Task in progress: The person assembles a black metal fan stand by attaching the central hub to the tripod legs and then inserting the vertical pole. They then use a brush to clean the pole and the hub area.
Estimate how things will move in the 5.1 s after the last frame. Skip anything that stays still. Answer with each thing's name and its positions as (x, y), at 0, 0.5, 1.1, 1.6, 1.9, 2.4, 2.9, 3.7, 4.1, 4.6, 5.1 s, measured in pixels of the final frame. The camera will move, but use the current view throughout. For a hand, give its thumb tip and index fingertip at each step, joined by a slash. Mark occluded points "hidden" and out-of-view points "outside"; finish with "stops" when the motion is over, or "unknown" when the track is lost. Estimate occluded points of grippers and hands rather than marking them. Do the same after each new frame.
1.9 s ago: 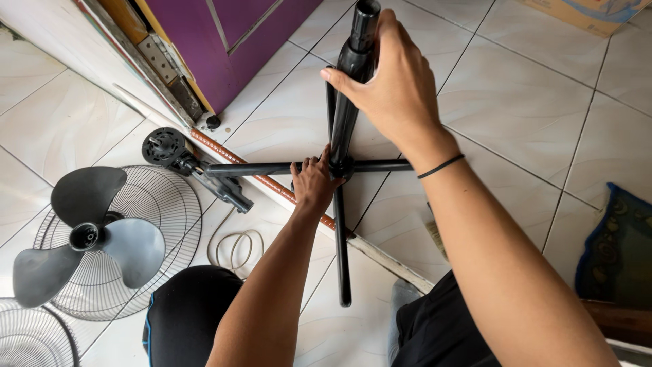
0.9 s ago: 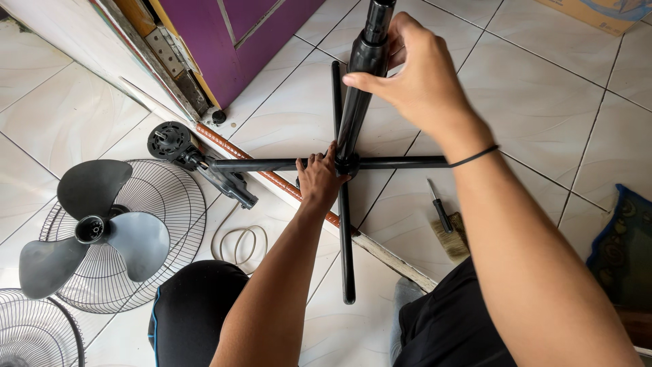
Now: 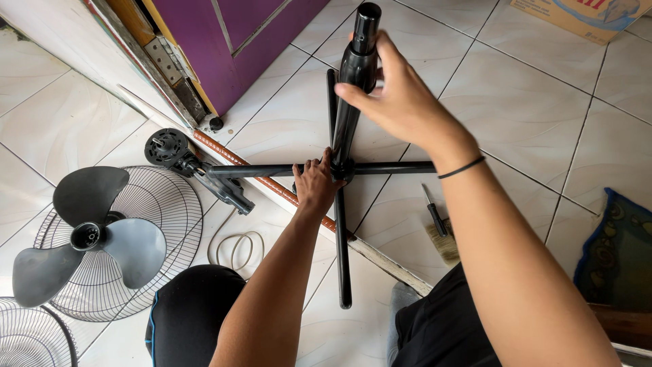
left hand: (344, 184)/(327, 147) (344, 184)/(327, 147) (344, 184)/(327, 147) (344, 183)/(327, 147) (348, 179)/(329, 142) (345, 178)/(328, 145) (344, 173)/(327, 145) (354, 155)/(340, 146) (372, 111)/(354, 95) (365, 116)/(348, 106) (366, 117)/(349, 109)
right hand: (339, 92)/(357, 48) (335, 79)/(379, 56) (334, 75)/(367, 49) (334, 76)/(376, 50) (349, 86)/(353, 49) (345, 86)/(373, 54) (342, 86)/(363, 63) (344, 82)/(360, 55) (348, 86)/(351, 56) (338, 87)/(360, 62) (344, 90)/(357, 62)

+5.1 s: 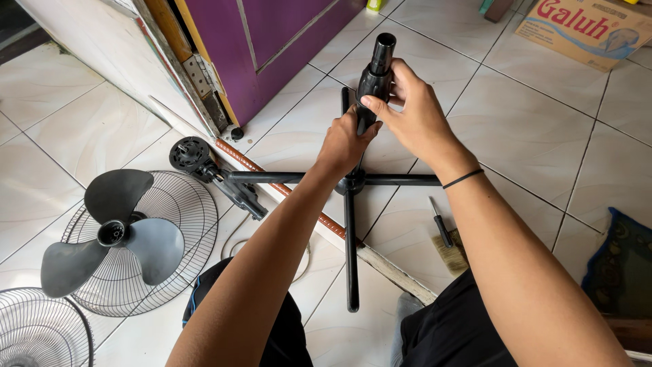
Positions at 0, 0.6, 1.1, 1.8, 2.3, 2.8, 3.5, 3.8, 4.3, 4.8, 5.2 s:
black fan stand with pole and cross base: (360, 140) (361, 142) (361, 141) (362, 140) (368, 128) (367, 130) (359, 132) stops
wide brush with pale bristles: (451, 253) (451, 253) (451, 253) (451, 253) (451, 253) (451, 253) (451, 253) (450, 256) (474, 228) (447, 95) (410, 94)
left hand: (380, 127)/(364, 120) (355, 193)/(336, 162) (356, 191)/(335, 164) (355, 189)/(335, 161) (351, 179)/(338, 152) (349, 174)/(337, 148) (351, 170)/(342, 145) (349, 167)/(341, 140) (351, 138)/(342, 108) (367, 101)/(350, 52) (366, 104)/(361, 49)
right hand: (363, 101)/(375, 77) (367, 101)/(374, 72) (363, 94)/(379, 73) (364, 88)/(378, 66) (371, 72)/(385, 49) (376, 79)/(395, 37) (461, 230)/(457, 207) (455, 260)/(458, 232) (476, 234)/(483, 214) (445, 89)/(466, 77) (407, 79)/(419, 81)

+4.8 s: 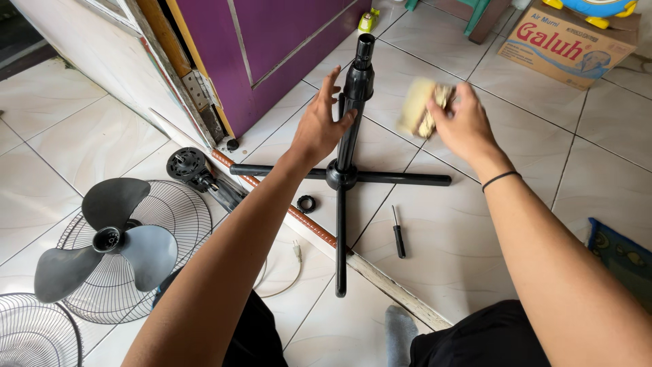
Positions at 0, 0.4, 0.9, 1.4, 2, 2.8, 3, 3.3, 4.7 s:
wide brush with pale bristles: (426, 108) (388, 106) (383, 60) (393, 88) (394, 100) (388, 79) (400, 77) (392, 81) (333, 83)
left hand: (355, 113)/(338, 67) (353, 116)/(348, 65) (353, 116)/(346, 72) (353, 115)/(349, 62) (348, 112)/(348, 60) (346, 107)/(348, 57) (346, 106)/(349, 61) (342, 106)/(350, 60) (324, 85)/(328, 85)
right hand: (429, 103)/(448, 92) (392, 93)/(403, 95) (400, 63)/(414, 65) (397, 79)/(414, 79) (396, 85)/(408, 92) (389, 77)/(403, 86) (398, 77)/(406, 86) (404, 74)/(404, 83) (394, 73)/(378, 76)

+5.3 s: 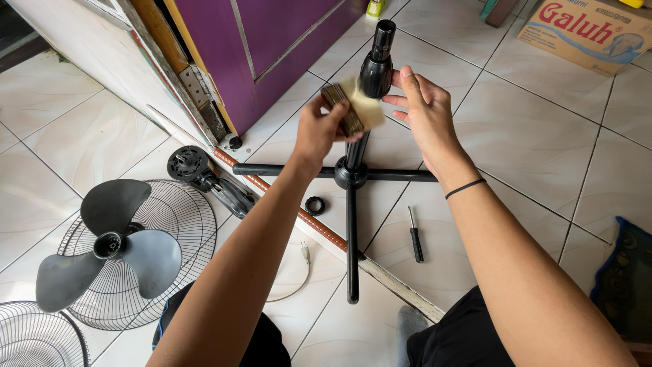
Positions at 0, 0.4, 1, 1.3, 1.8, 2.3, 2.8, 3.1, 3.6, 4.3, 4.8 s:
wide brush with pale bristles: (352, 108) (349, 152) (349, 150) (360, 123) (350, 145) (323, 123) (361, 122) (374, 123) (408, 102) (420, 90) (417, 77)
left hand: (345, 100)/(346, 100) (349, 146)/(344, 145) (348, 139)/(348, 144) (354, 112)/(354, 118) (349, 140)/(347, 139) (320, 108)/(322, 123) (359, 104)/(356, 130) (356, 88)/(354, 113) (357, 63)/(367, 38) (365, 65)/(369, 51) (378, 110)/(361, 101)
right hand: (405, 68)/(390, 73) (399, 69)/(390, 78) (400, 71)/(389, 79) (398, 71)/(388, 78) (396, 74)/(387, 80) (360, 128)/(378, 119) (357, 150)/(365, 129) (363, 144)/(372, 124) (417, 112)/(406, 91) (420, 95)/(422, 74) (419, 80)/(425, 70)

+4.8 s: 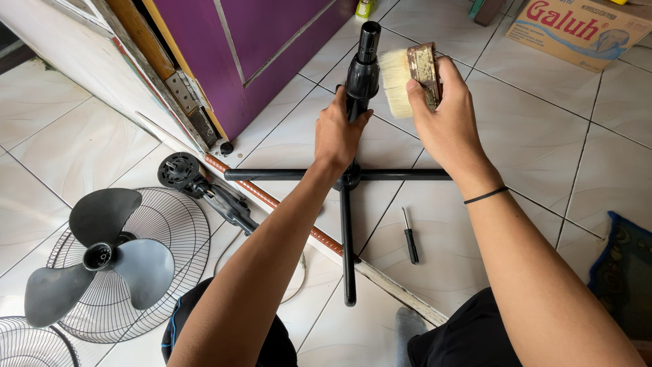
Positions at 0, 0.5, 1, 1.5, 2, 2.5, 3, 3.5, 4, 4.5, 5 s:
black fan stand with pole and cross base: (352, 141) (365, 127) (360, 148) (342, 143) (332, 145) (334, 147) stops
wide brush with pale bristles: (410, 80) (423, 68) (423, 61) (405, 73) (397, 82) (393, 82) (396, 80) (365, 112) (363, 142) (368, 114) (342, 130)
left hand: (371, 113)/(354, 104) (384, 99)/(375, 74) (389, 116)/(387, 100) (367, 95)/(364, 95) (349, 115)/(344, 106) (354, 117)/(346, 105) (355, 90)/(343, 63) (356, 88)/(343, 59) stops
right hand: (412, 82)/(417, 73) (425, 61)/(429, 64) (447, 55)/(434, 62) (418, 62)/(405, 65) (408, 80)/(400, 73) (400, 84)/(396, 70) (411, 73)/(402, 86) (378, 111)/(366, 122) (365, 151)/(365, 148) (373, 121)/(367, 117) (343, 132)/(334, 131)

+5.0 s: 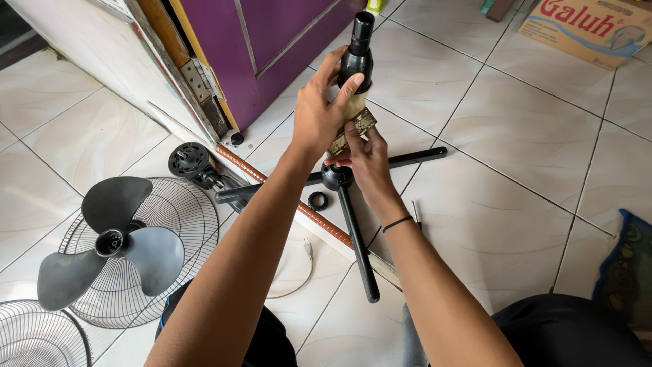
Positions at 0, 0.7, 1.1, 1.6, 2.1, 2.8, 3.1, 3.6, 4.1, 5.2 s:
wide brush with pale bristles: (351, 120) (358, 106) (352, 119) (385, 98) (407, 45) (383, 91) (382, 89) (376, 79) (370, 61) (318, 107)
left hand: (365, 76)/(350, 46) (364, 76)/(348, 46) (364, 77)/(348, 47) (362, 77)/(345, 46) (356, 79)/(343, 48) (355, 101)/(343, 57) (356, 105)/(344, 57) (338, 108)/(337, 59) (380, 98)/(357, 76) (328, 94)/(322, 107)
right hand: (352, 121)/(343, 122) (347, 116)/(343, 108) (351, 119)/(341, 116) (403, 95)/(395, 90) (420, 33)/(407, 47) (393, 64)/(390, 76) (395, 62)/(395, 73) (388, 73)/(386, 84) (389, 54)/(372, 63) (378, 51)/(366, 49)

